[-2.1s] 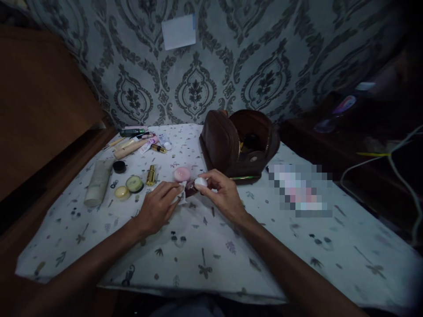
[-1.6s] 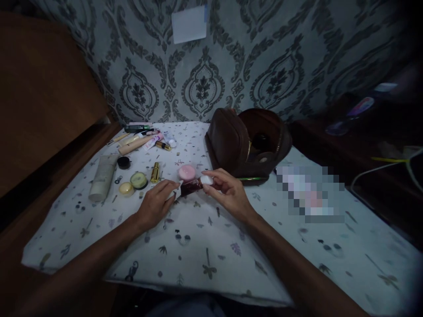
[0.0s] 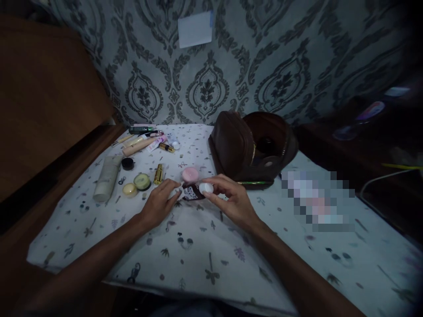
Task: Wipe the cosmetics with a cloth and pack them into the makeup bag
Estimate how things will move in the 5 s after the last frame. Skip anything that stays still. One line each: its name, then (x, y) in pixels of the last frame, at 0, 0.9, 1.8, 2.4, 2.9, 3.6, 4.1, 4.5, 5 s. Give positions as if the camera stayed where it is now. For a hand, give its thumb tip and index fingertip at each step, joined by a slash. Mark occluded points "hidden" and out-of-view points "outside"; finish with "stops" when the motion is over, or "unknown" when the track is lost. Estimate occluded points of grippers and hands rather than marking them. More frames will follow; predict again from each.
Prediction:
white wiping cloth: (176, 193) (178, 190) (188, 193) (174, 195) (180, 194) (176, 194) (187, 196) (178, 193) (190, 195)
left hand: (179, 191)/(183, 188) (178, 190)/(183, 191) (182, 201)/(199, 192) (176, 194)/(183, 191) (178, 195)/(189, 189) (176, 197)/(183, 191) (183, 199)/(194, 192) (177, 194)/(185, 188) (188, 198)/(200, 190)
right hand: (204, 191)/(199, 183) (203, 191)/(201, 186) (202, 191)/(204, 186) (203, 192)/(201, 185) (200, 195)/(197, 185) (202, 192)/(200, 187) (200, 195)/(195, 188) (201, 195)/(197, 186) (199, 196)/(204, 191)

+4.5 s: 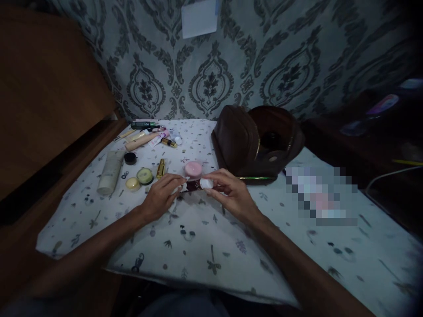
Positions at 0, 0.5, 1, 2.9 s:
dark brown tube with white cap: (196, 185) (201, 189) (196, 185) (206, 195)
white wiping cloth: (181, 188) (193, 189) (180, 186) (183, 207)
left hand: (180, 188)/(188, 182) (191, 192)/(203, 183) (182, 185)/(191, 176) (201, 196)/(196, 192)
right hand: (204, 189)/(200, 180) (202, 189)/(207, 185) (204, 188)/(201, 179) (209, 190)/(204, 180)

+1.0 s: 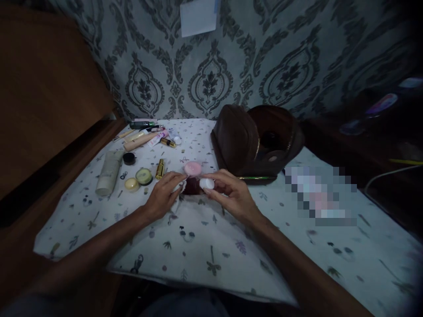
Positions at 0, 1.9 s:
dark brown tube with white cap: (196, 186) (205, 195)
white wiping cloth: (180, 187) (183, 208)
left hand: (181, 186)/(191, 177) (201, 197)/(195, 193)

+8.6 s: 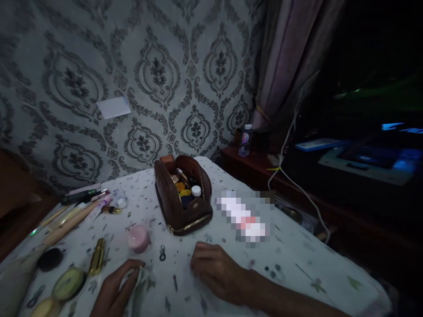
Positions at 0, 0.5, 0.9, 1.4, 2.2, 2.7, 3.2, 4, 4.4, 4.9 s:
white wiping cloth: (137, 286) (129, 310) (132, 305) (137, 289) (134, 304) (127, 302) (118, 303) (118, 292) (124, 275) (126, 274)
left hand: (137, 270)/(142, 268) (137, 278)/(142, 274) (139, 277)/(144, 270) (138, 275)/(144, 267) (139, 276)/(143, 269) (130, 274)/(138, 273) (117, 272)/(113, 298) (129, 285)/(129, 284) (126, 277)/(133, 267) (130, 267)/(132, 256)
right hand: (199, 271)/(198, 282) (199, 272)/(198, 287) (202, 274)/(201, 289) (200, 275)/(203, 290) (195, 277)/(202, 290) (157, 277)/(148, 287) (139, 270)/(130, 280) (131, 250)/(138, 220) (131, 254)/(139, 224) (132, 250)/(138, 223)

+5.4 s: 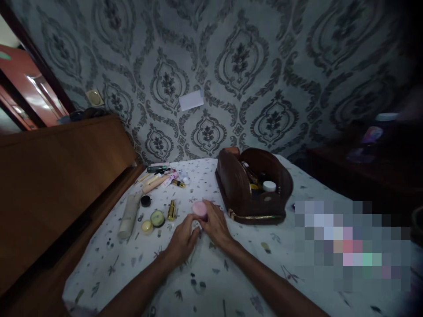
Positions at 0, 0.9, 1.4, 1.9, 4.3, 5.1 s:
left hand: (198, 229)/(202, 221) (200, 230)/(204, 223) (200, 228)/(205, 225) (200, 229)/(206, 227) (158, 174)/(158, 172) (154, 189)/(152, 185)

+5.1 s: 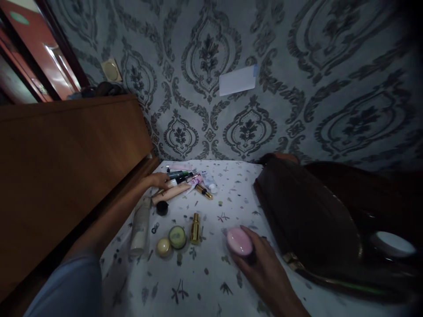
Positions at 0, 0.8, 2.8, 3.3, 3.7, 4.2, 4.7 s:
white wiping cloth: hidden (216, 310) (268, 263) (279, 268) (266, 244) outside outside
round pink jar: (239, 242) hidden (279, 271) (279, 271) hidden hidden hidden
cream tube with white cap: (167, 185) (247, 294) hidden hidden hidden outside outside
left hand: (169, 190)/(167, 186) (247, 265)/(241, 247) (293, 250)/(267, 242) (313, 249)/(274, 233) (286, 247)/(269, 221) outside/(347, 308) outside/(325, 288)
right hand: (236, 250)/(239, 229) (239, 270)/(233, 232) outside/(256, 271) outside/(271, 295) (326, 310)/(277, 264) (318, 283)/(291, 255) (312, 281)/(275, 263)

